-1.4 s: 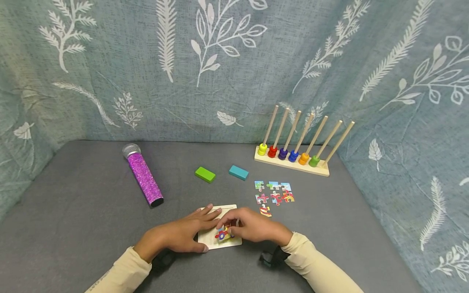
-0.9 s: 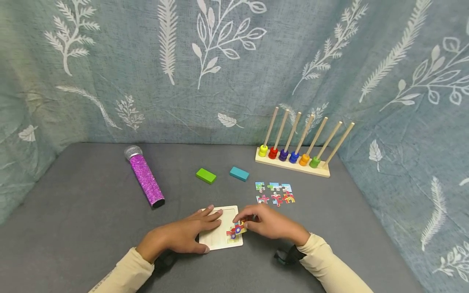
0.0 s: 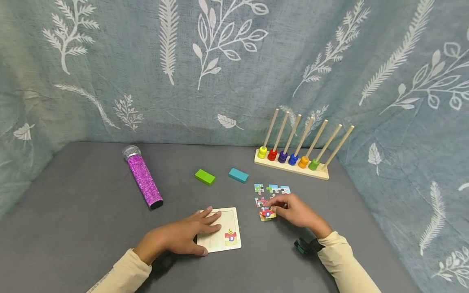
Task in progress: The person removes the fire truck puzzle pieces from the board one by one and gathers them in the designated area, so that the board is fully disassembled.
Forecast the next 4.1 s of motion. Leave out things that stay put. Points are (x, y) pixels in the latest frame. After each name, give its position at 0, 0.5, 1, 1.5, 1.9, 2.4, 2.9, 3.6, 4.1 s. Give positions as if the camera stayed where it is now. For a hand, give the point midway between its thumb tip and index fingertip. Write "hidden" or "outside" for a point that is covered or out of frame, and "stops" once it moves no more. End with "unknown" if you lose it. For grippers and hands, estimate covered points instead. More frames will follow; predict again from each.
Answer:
red fire truck puzzle edge piece: (268, 213) (275, 213) stops
right hand: (259, 205) (266, 206) (267, 207) (269, 203) (258, 206) (244, 215) (230, 224) (220, 227) (220, 228)

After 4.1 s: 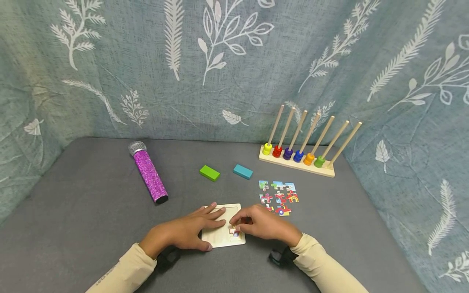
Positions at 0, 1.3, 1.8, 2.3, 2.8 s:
red and yellow puzzle corner piece: (234, 233) (241, 228) (257, 223) (273, 214) (290, 206)
right hand: (224, 224) (229, 219) (244, 215) (261, 206) (278, 198)

